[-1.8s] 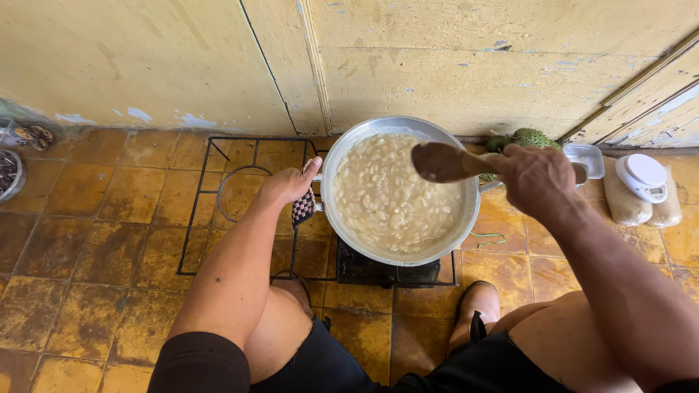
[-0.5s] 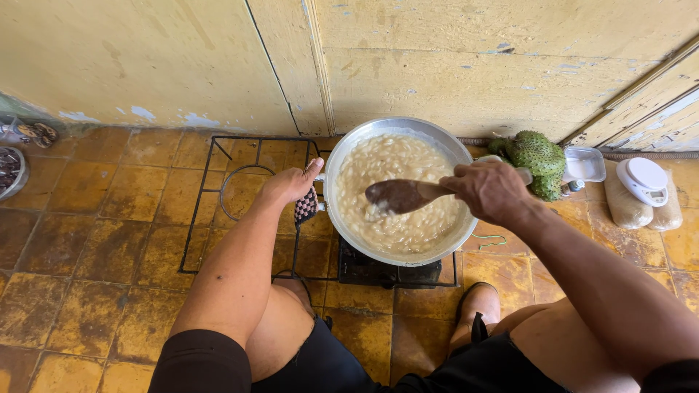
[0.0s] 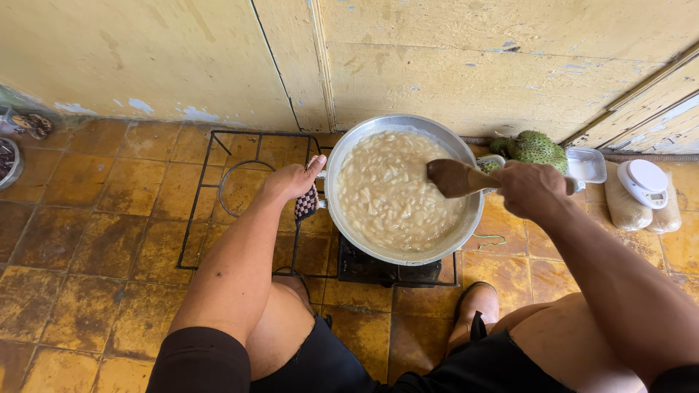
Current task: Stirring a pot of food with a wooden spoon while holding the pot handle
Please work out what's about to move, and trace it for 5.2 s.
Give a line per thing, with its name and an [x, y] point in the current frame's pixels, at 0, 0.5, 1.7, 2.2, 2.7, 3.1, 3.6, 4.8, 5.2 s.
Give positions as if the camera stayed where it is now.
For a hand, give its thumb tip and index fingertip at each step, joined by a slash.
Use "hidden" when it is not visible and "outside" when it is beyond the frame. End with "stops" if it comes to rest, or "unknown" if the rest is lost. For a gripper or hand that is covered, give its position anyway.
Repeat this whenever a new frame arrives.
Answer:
wooden spoon: [487, 181] [441, 189] [456, 206] [428, 189] [461, 169] [458, 172] [432, 190] [451, 189] [458, 194]
left hand: [324, 153]/[303, 190] [325, 156]/[304, 191] [325, 155]/[308, 184] [324, 156]/[303, 186] [321, 154]/[302, 187] [321, 156]/[303, 190] [315, 156]/[298, 180] [318, 179]/[309, 173] [309, 175]/[306, 174]
right hand: [503, 192]/[498, 183] [444, 198]/[437, 189] [462, 219]/[468, 217] [440, 201]/[440, 196] [481, 175]/[473, 174] [466, 186]/[463, 177] [438, 201]/[434, 189] [468, 204]/[461, 200] [481, 197]/[471, 207]

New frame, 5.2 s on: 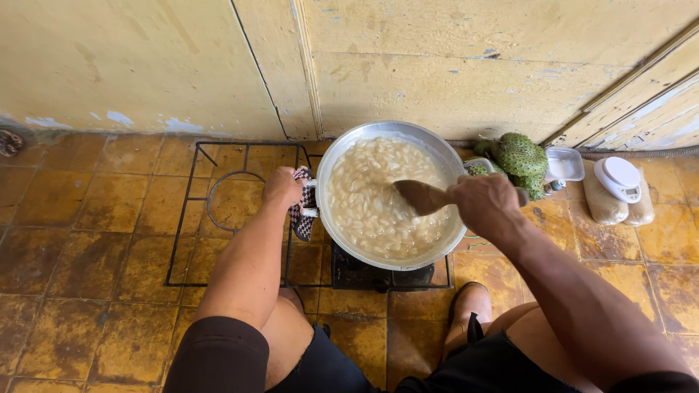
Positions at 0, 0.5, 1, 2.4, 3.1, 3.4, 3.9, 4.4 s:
wooden spoon: [448, 198] [471, 192] [427, 198] [428, 203] [465, 170] [444, 191] [458, 222] [458, 222]
checkered cloth: [301, 210] [299, 210] [300, 209] [301, 221] [292, 220] [293, 220] stops
left hand: [298, 184]/[296, 183] [297, 184]/[293, 183] [296, 184]/[293, 184] [296, 199]/[289, 191] stops
right hand: [471, 201]/[461, 210] [491, 208]/[483, 204] [435, 210]/[436, 209] [437, 215]/[435, 210] [481, 179]/[469, 168] [452, 197]/[444, 187] [483, 183]/[495, 177] [484, 171]/[488, 176]

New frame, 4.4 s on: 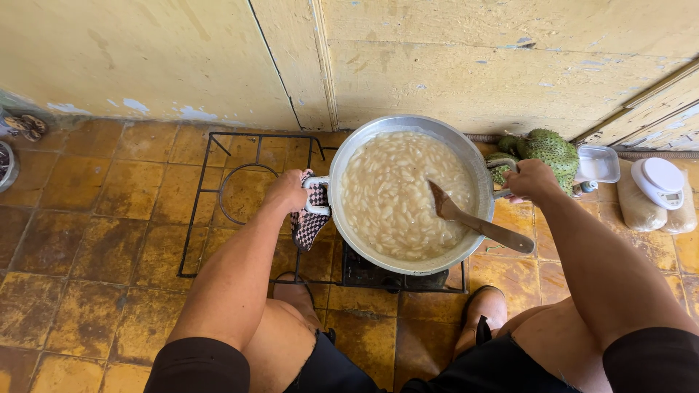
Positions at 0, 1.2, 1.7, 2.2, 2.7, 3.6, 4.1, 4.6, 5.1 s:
wooden spoon: [476, 224] [476, 224] [476, 224] [476, 224] [468, 217] [491, 173] [461, 195] [511, 193] [463, 203]
right hand: [507, 171]/[511, 176] [502, 174]/[509, 180] [504, 181]/[510, 190] [514, 191]/[532, 200] [475, 228]/[481, 223] [508, 187]/[505, 179] [468, 207]/[467, 200] [535, 201]/[527, 198] [468, 217]/[468, 206]

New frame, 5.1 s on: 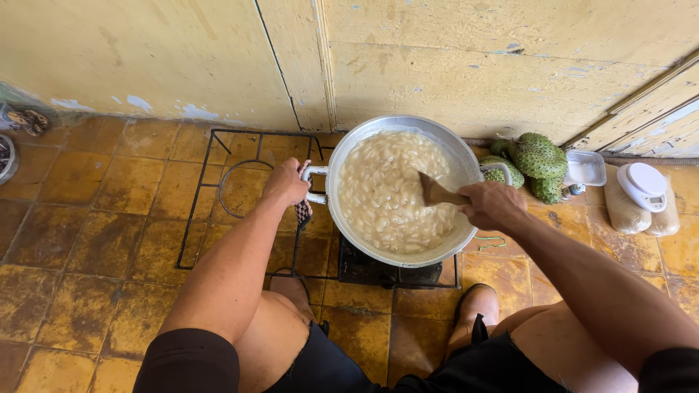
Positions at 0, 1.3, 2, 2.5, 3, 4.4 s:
wooden spoon: [457, 199] [447, 187] [490, 184] [463, 199] [451, 200] [457, 186]
left hand: [307, 189]/[300, 176] [302, 190]/[302, 179] [294, 194]/[306, 160] [310, 201]/[315, 169] stops
right hand: [461, 211]/[462, 202] [450, 201]/[447, 186] [504, 194]/[502, 183] [471, 212]/[475, 212] [475, 215]/[468, 206] [475, 194]/[463, 181]

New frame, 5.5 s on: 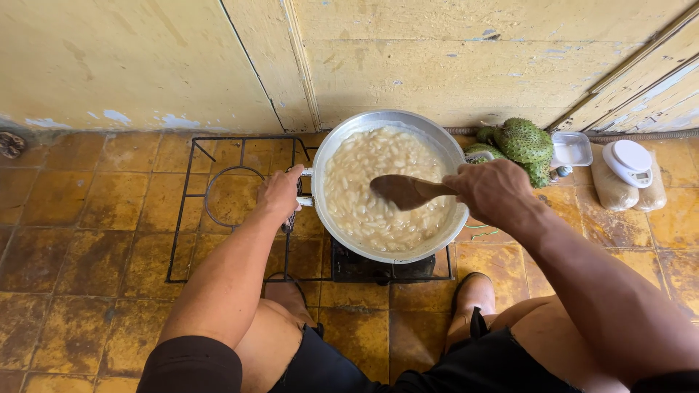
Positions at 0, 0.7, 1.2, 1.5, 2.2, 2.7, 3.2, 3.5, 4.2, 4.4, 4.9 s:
wooden spoon: [442, 189] [445, 198] [432, 185] [459, 147] [428, 188] [462, 153] [438, 180] [431, 181] [449, 167] [465, 157] [454, 175]
left hand: [299, 209]/[302, 169] [295, 205]/[302, 170] [292, 202]/[301, 169] [295, 206]/[300, 171] [297, 208]/[301, 169] [291, 205]/[301, 167] [299, 209]/[302, 169] [297, 195]/[312, 166] [293, 187]/[316, 179] stops
right hand: [459, 198]/[453, 188] [449, 212]/[450, 202] [452, 194]/[442, 182] [474, 160]/[468, 147] [436, 197]/[428, 180] [477, 153]/[478, 157] [446, 189]/[441, 177] [442, 191]/[437, 180] [463, 179]/[457, 163] [481, 165]/[479, 158] [471, 188]/[466, 179]

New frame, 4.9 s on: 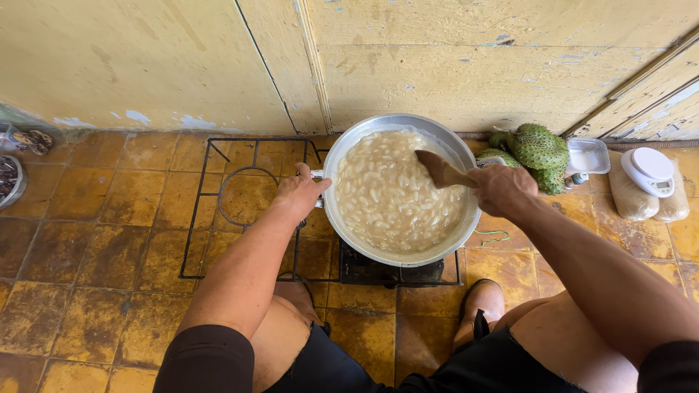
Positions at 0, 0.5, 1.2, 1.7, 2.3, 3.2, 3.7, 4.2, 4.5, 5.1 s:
wooden spoon: [464, 179] [444, 191] [490, 178] [445, 189] [473, 152] [443, 183] [473, 171] [447, 186] stops
left hand: [305, 188]/[327, 182] [305, 189]/[327, 183] [323, 190]/[316, 168] [306, 188]/[325, 186] [305, 187]/[329, 186] [304, 185]/[327, 184] [302, 185]/[329, 186] [306, 181]/[324, 172] [302, 186]/[329, 185] [303, 185]/[326, 181]
right hand: [481, 192]/[476, 183] [453, 201]/[446, 189] [510, 188]/[504, 184] [456, 202]/[455, 195] [490, 163]/[482, 153] [466, 193]/[452, 180] [499, 186]/[488, 177] [465, 198]/[455, 186] [464, 198]/[457, 188] [469, 195]/[463, 185]

